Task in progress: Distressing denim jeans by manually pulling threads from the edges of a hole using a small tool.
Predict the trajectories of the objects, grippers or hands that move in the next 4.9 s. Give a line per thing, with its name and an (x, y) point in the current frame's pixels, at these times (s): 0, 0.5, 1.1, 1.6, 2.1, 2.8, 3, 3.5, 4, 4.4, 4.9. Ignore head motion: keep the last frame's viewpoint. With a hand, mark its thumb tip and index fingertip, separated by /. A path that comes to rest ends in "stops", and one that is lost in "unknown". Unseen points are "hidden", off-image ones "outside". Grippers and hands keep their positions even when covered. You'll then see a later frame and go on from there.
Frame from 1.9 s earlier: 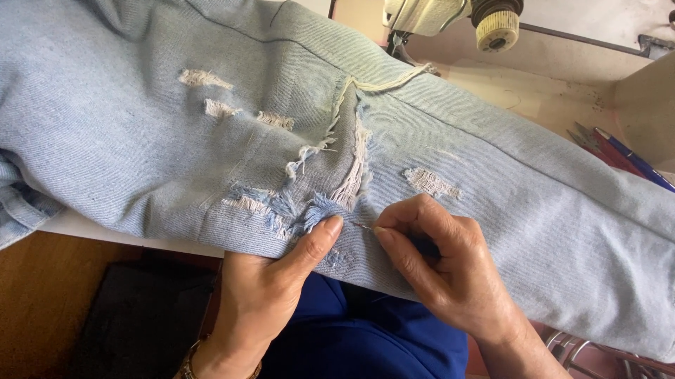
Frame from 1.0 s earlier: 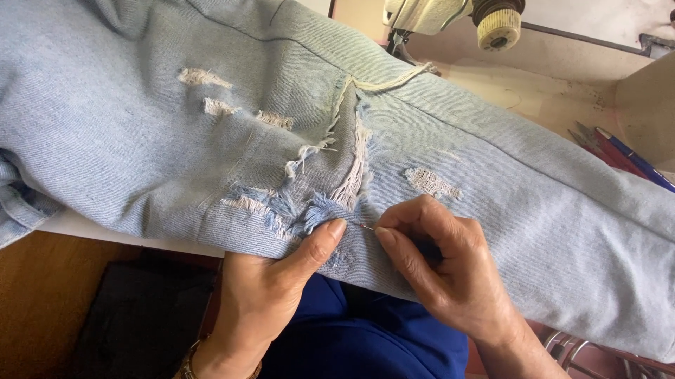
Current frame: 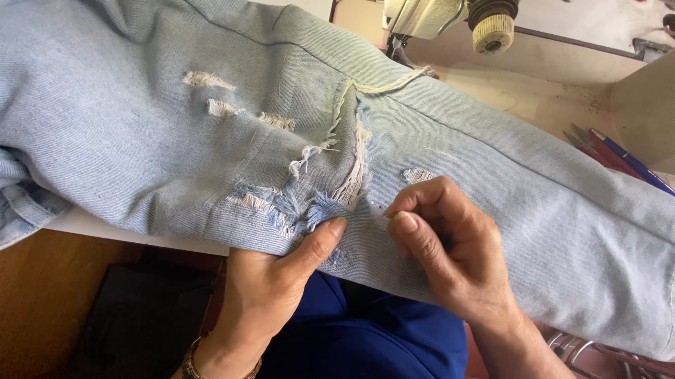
light blue ripped denim jeans: (323, 149) (321, 148) (321, 147) (325, 158) (325, 158) (325, 157) (325, 158) (325, 157) (327, 159) (328, 158) (335, 159)
blue-handled seam ripper: (413, 223) (378, 222) (424, 225) (455, 214) (455, 216) (454, 215) (453, 216) (463, 207) (401, 260) (393, 269) (389, 256)
left hand: (340, 222)/(321, 175) (337, 223)/(321, 173) (337, 223)/(316, 171) (281, 269)/(281, 268) (337, 233)/(322, 231) (338, 237)/(330, 240) (334, 233)/(326, 242) (333, 231)/(331, 212) (349, 238)/(340, 227) (350, 227)/(340, 224) (354, 222)/(356, 225)
right hand: (402, 217)/(396, 219) (352, 223)/(360, 222) (395, 219)/(404, 225) (429, 212)/(434, 210) (428, 214)/(435, 215) (429, 214)/(436, 214) (428, 214)/(434, 216) (449, 209)/(434, 200) (397, 275)/(389, 253) (391, 283)/(390, 267) (386, 270)/(389, 260)

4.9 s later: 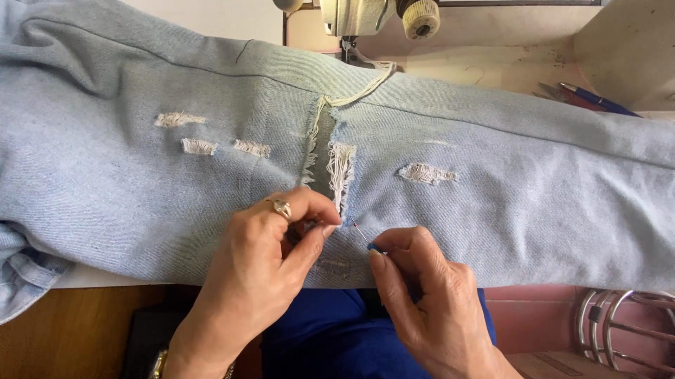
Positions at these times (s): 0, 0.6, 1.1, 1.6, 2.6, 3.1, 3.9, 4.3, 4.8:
light blue ripped denim jeans: (298, 168) (297, 169) (301, 159) (299, 145) (294, 147) stops
blue-handled seam ripper: (377, 249) (378, 249) (389, 211) (389, 217) (396, 187) (395, 205) (392, 206) stops
left hand: (332, 224)/(335, 226) (324, 243)/(330, 234) (337, 202)/(342, 198) (341, 197)/(338, 180) (341, 190)/(340, 174) (337, 190)/(339, 173) (337, 190)/(339, 178) stops
right hand: (375, 264)/(378, 254) (378, 262)/(381, 252) (398, 216)/(393, 216) (394, 221)/(393, 218) (372, 189)/(383, 186) (379, 203)/(377, 215) (373, 205)/(371, 213) stops

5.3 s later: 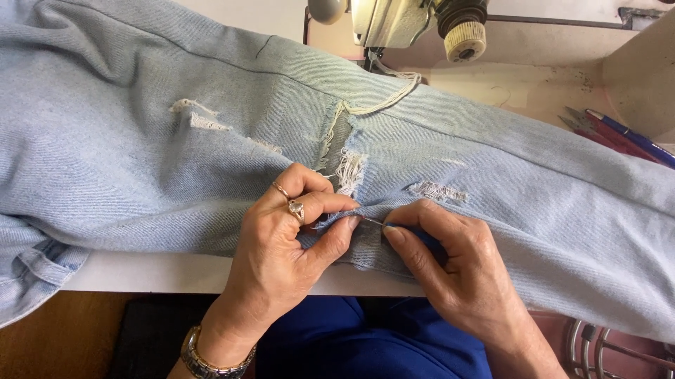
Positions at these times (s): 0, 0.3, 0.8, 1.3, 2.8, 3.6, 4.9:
blue-handled seam ripper: (407, 232) (412, 226) (408, 222) (403, 229) (398, 228) stops
right hand: (391, 232)/(386, 238) (394, 225)/(388, 236) (393, 219)/(390, 233) (383, 227)/(383, 240) (379, 229)/(382, 235) stops

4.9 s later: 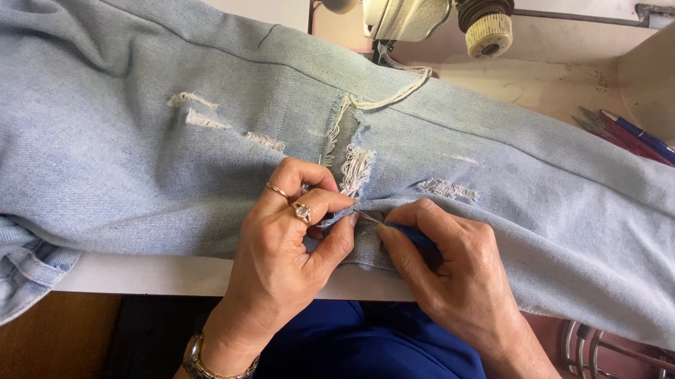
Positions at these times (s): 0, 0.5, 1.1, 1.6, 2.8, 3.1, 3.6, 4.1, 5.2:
blue-handled seam ripper: (404, 231) (403, 231) (401, 228) (401, 227) (401, 229) (401, 227) (397, 225) (403, 224) (394, 213)
left hand: (354, 212)/(354, 208) (353, 212)/(352, 210) (354, 213)/(351, 208) (356, 213)/(352, 212) (353, 213)/(352, 209) (354, 212)/(354, 210) (354, 214)/(353, 209) (357, 217)/(354, 213) (353, 227)/(354, 212)
right hand: (385, 234)/(388, 234) (383, 234)/(387, 237) (381, 234)/(386, 229) (381, 233)/(386, 228) (381, 233)/(385, 231) (380, 234)/(385, 227) (378, 232)/(383, 227) (378, 220)/(385, 244) (354, 229)/(356, 201)

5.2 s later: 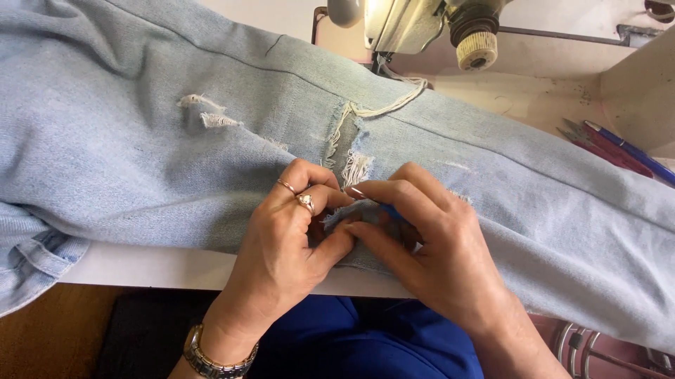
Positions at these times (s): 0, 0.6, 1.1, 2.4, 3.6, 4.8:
light blue ripped denim jeans: (315, 162) (311, 165) (311, 164) (310, 168) (318, 171) (319, 177)
blue-handled seam ripper: (391, 211) (396, 215) (446, 173) (417, 208) (431, 225) (432, 239)
left hand: (353, 224)/(354, 210) (351, 217)/(351, 208) (348, 217)/(341, 214) (349, 217)/(347, 219) (354, 223)/(331, 213) (348, 243)/(345, 243)
right hand: (354, 225)/(356, 198) (362, 209)/(369, 208) (429, 156)/(436, 160) (377, 207)/(378, 212) (418, 213)/(395, 224) (417, 236)/(398, 242)

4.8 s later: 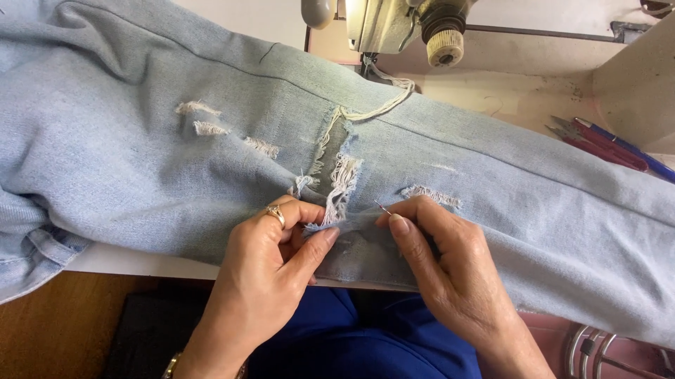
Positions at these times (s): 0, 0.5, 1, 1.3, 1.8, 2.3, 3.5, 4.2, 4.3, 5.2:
blue-handled seam ripper: (411, 226) (469, 200) (448, 139) (458, 138) (405, 235) (398, 239) (389, 239) (393, 242) (392, 242) (408, 236)
left hand: (333, 231)/(331, 232) (333, 249)/(324, 243) (324, 237)/(326, 227) (333, 216)/(339, 210) (332, 218)/(333, 215) (330, 214)/(339, 216) (326, 216)/(334, 212) (325, 215)/(333, 214) (325, 215)/(333, 214) (332, 209)/(343, 206)
right hand: (395, 223)/(380, 230) (439, 195)/(431, 186) (443, 147)/(451, 128) (441, 137)/(446, 123) (383, 231)/(376, 228) (374, 237)/(374, 235) (368, 235)/(369, 236) (370, 236)/(370, 236) (368, 236)/(370, 236) (390, 227)/(386, 225)

